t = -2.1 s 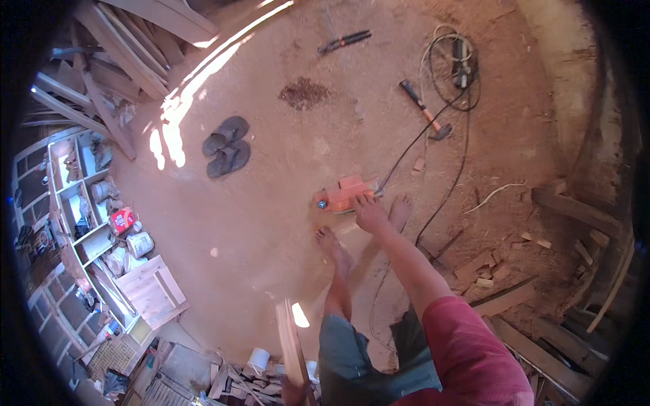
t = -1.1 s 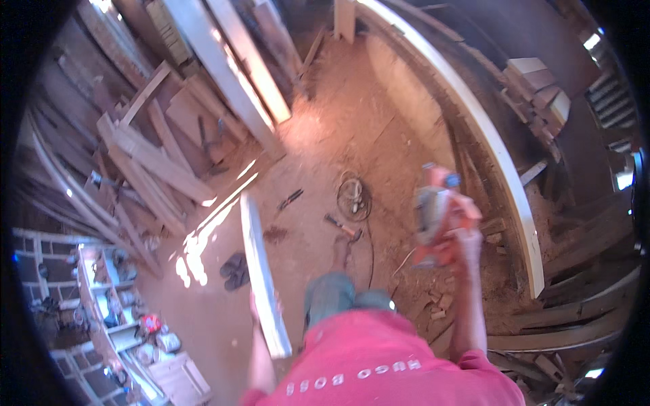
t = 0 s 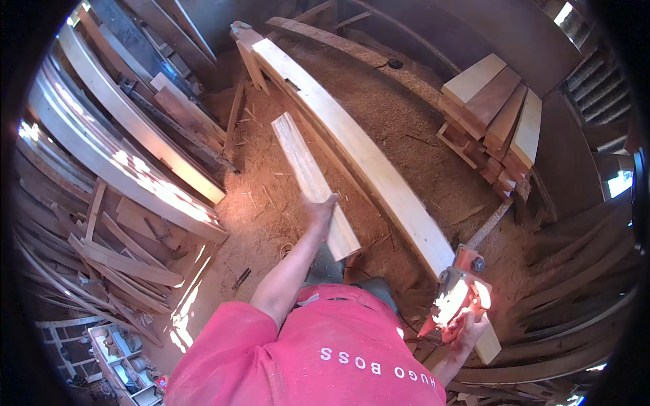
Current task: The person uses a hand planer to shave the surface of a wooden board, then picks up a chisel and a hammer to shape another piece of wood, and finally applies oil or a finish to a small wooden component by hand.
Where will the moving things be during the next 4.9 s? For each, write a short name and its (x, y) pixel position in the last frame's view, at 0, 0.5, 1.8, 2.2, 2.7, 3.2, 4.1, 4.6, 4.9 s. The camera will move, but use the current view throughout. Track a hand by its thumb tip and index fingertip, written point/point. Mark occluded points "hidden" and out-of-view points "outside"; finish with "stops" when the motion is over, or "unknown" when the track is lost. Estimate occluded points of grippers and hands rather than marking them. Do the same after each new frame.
orange electric hand planer: (459, 295) (453, 235) (364, 145) (357, 133) (385, 183) (347, 128) (333, 105) (304, 70) (342, 117)
short pale wooden board: (315, 186) (344, 141) (330, 144) (327, 139) (341, 156) (322, 124) (318, 106) (335, 124) (326, 96)
left hand: (336, 196)/(315, 188) (363, 148)/(331, 146) (290, 113)/(299, 108) (289, 112)/(301, 108) (288, 111)/(300, 106) (300, 129)/(297, 121) (363, 180)/(354, 179) (362, 184)/(355, 183) (302, 138)/(296, 139)
right hand: (467, 309)/(467, 307) (460, 246)/(460, 251) (368, 143)/(365, 155) (363, 131)/(361, 131) (399, 187)/(394, 203) (352, 125)/(351, 141) (339, 99)/(340, 116) (302, 57)/(301, 68) (348, 113)/(343, 122)

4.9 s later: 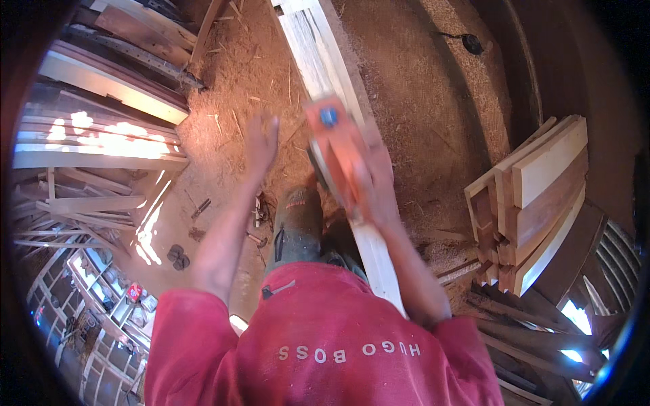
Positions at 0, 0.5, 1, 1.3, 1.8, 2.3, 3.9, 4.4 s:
orange electric hand planer: (342, 155) (360, 226) (329, 123) (349, 174) (361, 204) (326, 110) (368, 222) (324, 133)
short pale wooden board: (326, 91) (335, 134) (320, 86) (325, 104) (330, 112) (309, 60) (337, 114) (308, 71)
left hand: (275, 124)/(267, 118) (304, 38)/(296, 27) (300, 30)/(295, 24) (298, 42)/(296, 26) (292, 43)/(296, 25) (286, 41)/(288, 28) (308, 52)/(301, 43) (292, 61)/(288, 51)
right hand: (354, 164)/(343, 152) (372, 259)/(365, 255) (335, 127)/(331, 124) (357, 189)/(359, 167) (377, 235)/(368, 240) (331, 107)/(329, 133) (384, 254)/(373, 253) (337, 134)/(333, 154)

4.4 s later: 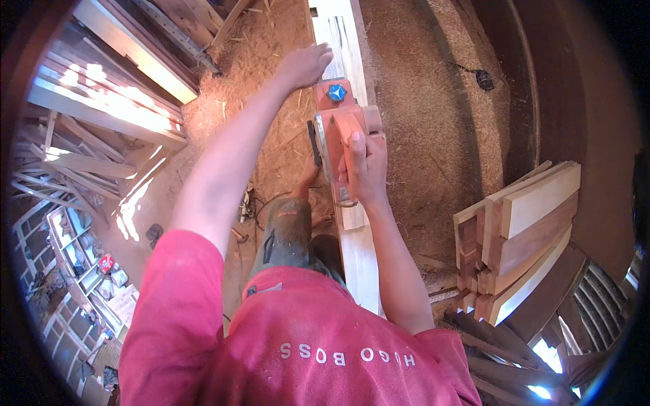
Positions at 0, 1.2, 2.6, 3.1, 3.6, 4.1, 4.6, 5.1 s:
orange electric hand planer: (342, 134) (342, 33) (363, 123) (366, 116) (353, 38) (407, 137) (425, 327) (421, 341)
short pale wooden board: (337, 76) (349, 138) (342, 75) (341, 67) (337, 138) (342, 101) (358, 139) (330, 151)
left hand: (325, 64)/(322, 53) (335, 211)/(307, 178) (313, 74)/(311, 47) (349, 228)/(333, 190) (342, 233)/(330, 202) (341, 153)/(311, 125) (352, 155)/(376, 124) (325, 180)/(322, 162)
right hand: (355, 137)/(345, 157) (349, 16)/(339, 25) (376, 125)/(365, 148) (376, 119)/(366, 143) (362, 13)/(350, 36) (435, 141)/(422, 145) (444, 353)/(427, 345) (441, 365)/(427, 356)

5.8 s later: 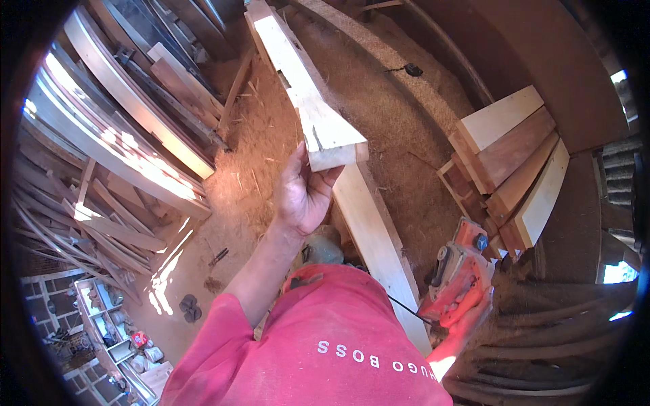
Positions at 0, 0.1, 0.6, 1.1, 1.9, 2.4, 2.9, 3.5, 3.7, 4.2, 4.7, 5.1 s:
orange electric hand planer: (460, 276) (460, 276) (461, 279) (423, 273) (365, 242) (333, 163) (364, 239) (353, 196) (339, 172) (330, 145) (330, 137) (317, 110)
short pale wooden board: (323, 124) (324, 118) (332, 127) (339, 168) (334, 171) (320, 134) (332, 161) (330, 151) (322, 136) (315, 107) (314, 115) (330, 164)
left hand: (297, 147)/(318, 134) (298, 143)/(319, 130) (305, 142)/(329, 133) (343, 207)/(338, 202) (303, 103)/(298, 101) (298, 106)/(302, 103) (306, 100)/(297, 105) (308, 103)/(299, 106) (303, 104)/(296, 107) (297, 166)/(290, 151) (355, 236)/(342, 218) (354, 237)/(339, 206)
right hand: (494, 289)/(475, 283) (494, 289)/(475, 284) (490, 292)/(473, 288) (437, 292)/(432, 292) (377, 263)/(371, 267) (338, 162)/(337, 164) (376, 254)/(371, 255) (358, 206)/(353, 219) (344, 177)/(342, 193) (333, 143)/(332, 163) (333, 137)/(333, 155) (316, 104)/(318, 123)

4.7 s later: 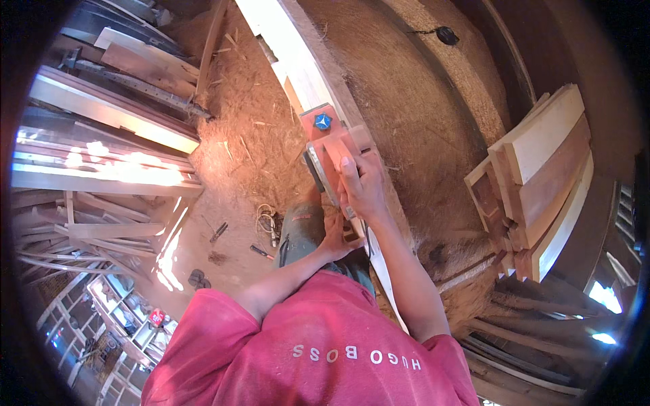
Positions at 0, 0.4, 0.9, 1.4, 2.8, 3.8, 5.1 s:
orange electric hand planer: (336, 154) (315, 107) (309, 84) (392, 263) (346, 133) (381, 149) (457, 315)
short pale wooden board: (309, 101) (335, 176) (333, 165) (341, 166) (335, 169) (323, 138) (336, 210)
left hand: (364, 241)/(348, 214) (362, 243)/(345, 207) (353, 241)/(338, 211) (298, 79)/(285, 59) (348, 224)/(325, 186) (347, 218)/(319, 187) (296, 230)/(326, 210)
right hand: (341, 159)/(341, 179) (314, 102)/(317, 123) (310, 68)/(304, 74) (408, 287)/(396, 284) (352, 128)/(347, 154) (412, 142)/(404, 147) (483, 332)/(467, 313)

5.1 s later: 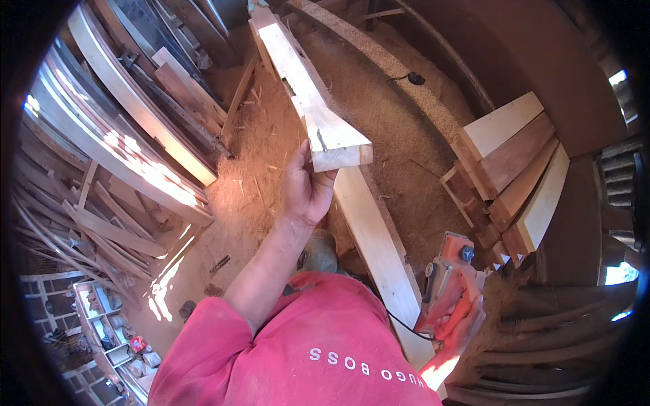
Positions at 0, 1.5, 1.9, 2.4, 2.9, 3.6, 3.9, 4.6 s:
orange electric hand planer: (452, 287) (378, 254) (375, 267) (356, 222) (359, 221) (356, 214) (343, 176) (337, 162)
short pale wooden board: (327, 127) (338, 175) (340, 187) (335, 177) (336, 178) (335, 171) (329, 148) (321, 149)
left hand: (302, 143)/(321, 133) (315, 143)/(307, 131) (319, 124)/(316, 115) (318, 125)/(316, 123) (316, 123)/(314, 118) (318, 125)/(315, 118) (321, 124)/(319, 120) (359, 256)/(350, 240)
right hand: (484, 296)/(464, 288) (388, 270)/(380, 276) (384, 289)/(379, 291) (362, 233)/(359, 236) (367, 230)/(362, 229) (363, 225)/(358, 238) (348, 179)/(346, 197) (342, 162)/(341, 181)

